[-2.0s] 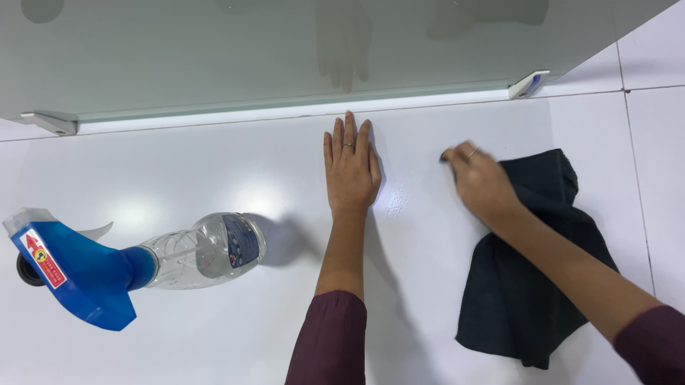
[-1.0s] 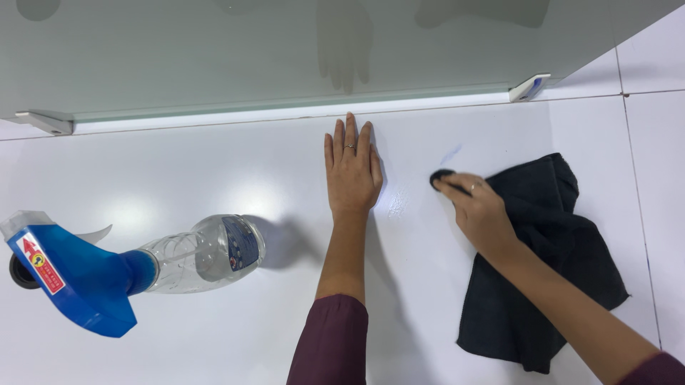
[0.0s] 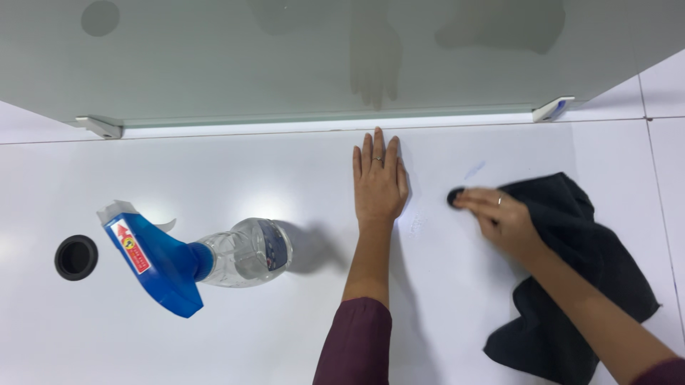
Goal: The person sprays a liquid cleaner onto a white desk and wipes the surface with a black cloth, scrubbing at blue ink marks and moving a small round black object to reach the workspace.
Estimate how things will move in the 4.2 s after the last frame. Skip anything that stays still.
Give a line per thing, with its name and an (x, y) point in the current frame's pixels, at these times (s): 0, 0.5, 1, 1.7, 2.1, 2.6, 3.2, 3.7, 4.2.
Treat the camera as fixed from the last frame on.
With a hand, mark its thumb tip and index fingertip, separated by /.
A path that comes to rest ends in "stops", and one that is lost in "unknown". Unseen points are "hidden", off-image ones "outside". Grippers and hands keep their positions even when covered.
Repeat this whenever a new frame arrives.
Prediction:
black cloth: (573, 273) (556, 235) (585, 263) (589, 228) (563, 235) (523, 254) (542, 267) (624, 179) (518, 241)
left hand: (397, 162)/(393, 138) (394, 160)/(390, 138) (401, 154)/(397, 131) (418, 158)/(401, 136) (483, 255)/(459, 232) (487, 282)/(479, 279) (414, 262)/(413, 254) (454, 196)/(441, 170) (392, 237)/(382, 221)
right hand: (477, 209)/(459, 203) (466, 147)/(455, 136) (476, 213)/(462, 202) (564, 293)/(572, 277) (528, 323)/(521, 311) (563, 291)/(581, 268) (675, 241)/(676, 237) outside (593, 265)/(607, 236)

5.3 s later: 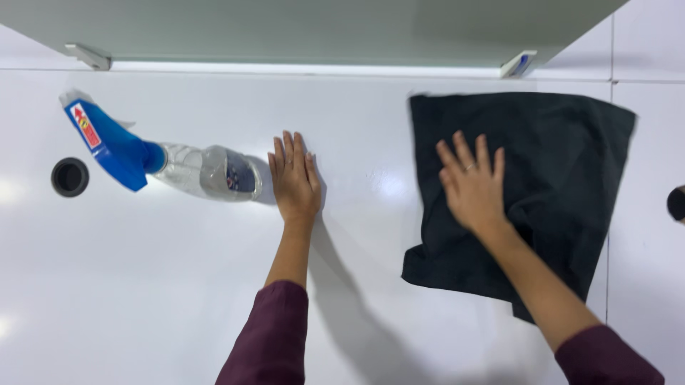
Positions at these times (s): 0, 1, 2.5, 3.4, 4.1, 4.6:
black cloth: (519, 198) (477, 170) (591, 230) (486, 289) (494, 292) (541, 305)
left hand: (307, 154)/(296, 132) (308, 153)/(299, 134) (270, 263)/(251, 246) (265, 260)/(253, 241) (282, 258)/(266, 238) (282, 215)/(249, 185)
right hand: (443, 174)/(441, 145) (380, 127)/(396, 88) (523, 212)/(543, 182) (398, 287)/(412, 252) (410, 302)/(429, 275) (463, 263)/(483, 242)

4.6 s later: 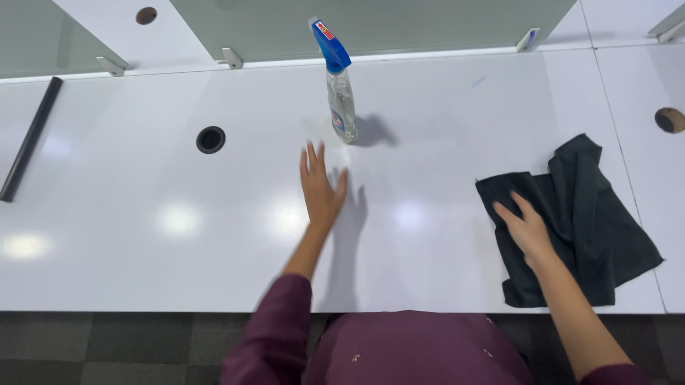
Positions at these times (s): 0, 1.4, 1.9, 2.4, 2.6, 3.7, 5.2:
clear spray bottle with blue trigger head: (338, 88) (410, 157) (534, 210) (560, 218) (545, 217) (486, 219) (483, 254)
left hand: (344, 172)/(321, 145) (426, 141)/(398, 112) (408, 227)/(384, 202) (448, 236)/(434, 202) (415, 224)/(400, 198) (343, 207)/(332, 188) (333, 201)/(321, 189)
right hand: (497, 207)/(512, 195) (396, 145)/(407, 123) (526, 187)/(535, 172) (537, 209)/(550, 198) (514, 210)/(520, 197) (452, 194)/(454, 197) (435, 244)/(439, 240)

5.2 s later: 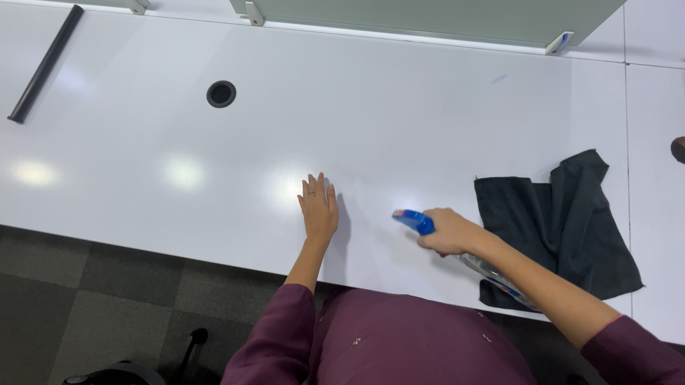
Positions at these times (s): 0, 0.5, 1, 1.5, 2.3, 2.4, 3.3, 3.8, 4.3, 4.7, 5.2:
black cloth: (557, 233) (557, 233) (557, 233) (557, 233) (557, 233) (557, 233) (552, 219) (532, 204) (530, 186) (520, 147) (492, 115)
clear spray bottle with blue trigger head: (466, 257) (479, 206) (456, 199) (416, 176) (220, 157) (221, 153) (262, 136) stops
left hand: (331, 187)/(321, 175) (336, 183)/(322, 166) (426, 221)/(419, 157) (420, 206)/(410, 139) (243, 150)/(205, 144) (245, 148)/(205, 140) (355, 181)/(318, 161) (342, 133)/(325, 116) (315, 90)/(306, 76) (314, 85)/(307, 72) (319, 84)/(312, 71)
right hand: (421, 242)/(427, 239) (448, 176)/(458, 184) (429, 177)/(427, 162) (396, 177)/(405, 146) (435, 163)/(440, 157) (436, 165)/(439, 160) (491, 209)/(488, 187) (456, 187)/(454, 167) (450, 144)/(451, 127) (453, 95)/(461, 77) (426, 63)/(440, 44)

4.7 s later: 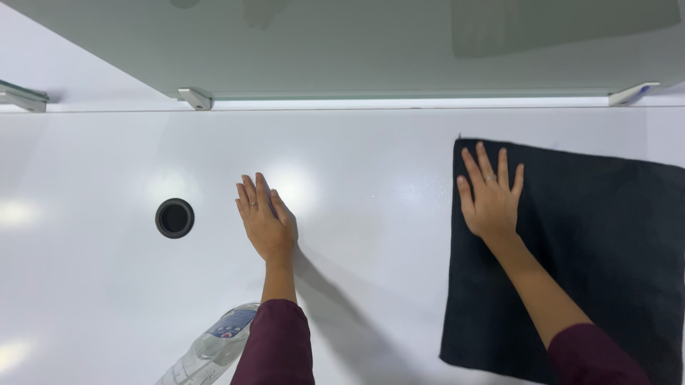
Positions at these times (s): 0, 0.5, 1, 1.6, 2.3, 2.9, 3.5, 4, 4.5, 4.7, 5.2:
black cloth: (573, 265) (524, 218) (468, 225) (512, 238) (559, 313) (547, 310) (567, 321) (567, 321) (567, 321) (567, 321) (564, 269)
clear spray bottle with blue trigger head: (209, 353) (209, 353) (209, 353) (209, 353) (209, 353) (209, 353) (209, 353) (110, 364) (72, 360) stops
left hand: (271, 192)/(259, 173) (278, 190)/(265, 172) (295, 193)/(282, 174) (291, 195)/(278, 176) (285, 191)/(269, 173) (286, 231)/(277, 211) (286, 334)/(224, 367) (215, 300)/(149, 330) (271, 252)/(238, 242) (253, 210)/(226, 188) (267, 209)/(244, 188)
right hand: (460, 179)/(465, 152) (416, 136)/(430, 107) (338, 181)/(343, 149) (423, 190)/(437, 161) (487, 262)/(506, 235) (479, 251)/(495, 224) (487, 248)/(502, 221) (491, 248)/(505, 221) (496, 258)/(510, 229) (499, 259)/(513, 230) (487, 168)/(503, 138)

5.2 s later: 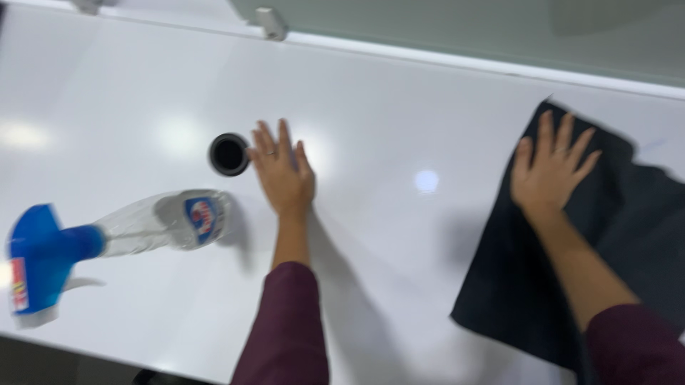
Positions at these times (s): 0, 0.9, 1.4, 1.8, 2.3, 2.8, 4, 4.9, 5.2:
black cloth: (578, 246) (473, 148) (441, 167) (433, 163) (431, 146) (440, 180) (554, 305) (388, 285) (394, 309)
left hand: (299, 143)/(282, 119) (310, 130)/(292, 107) (307, 128)/(291, 105) (306, 130)/(291, 106) (308, 130)/(293, 106) (304, 127)/(289, 103) (300, 130)/(284, 105) (301, 141)/(303, 122) (299, 169)/(300, 141)
right hand: (522, 142)/(546, 115) (386, 68)/(407, 38) (336, 158)/(343, 127) (339, 120)/(346, 87) (348, 85)/(360, 52) (335, 171)/(344, 138) (537, 241)/(573, 231) (312, 254)/(324, 225) (311, 295)/(323, 268)

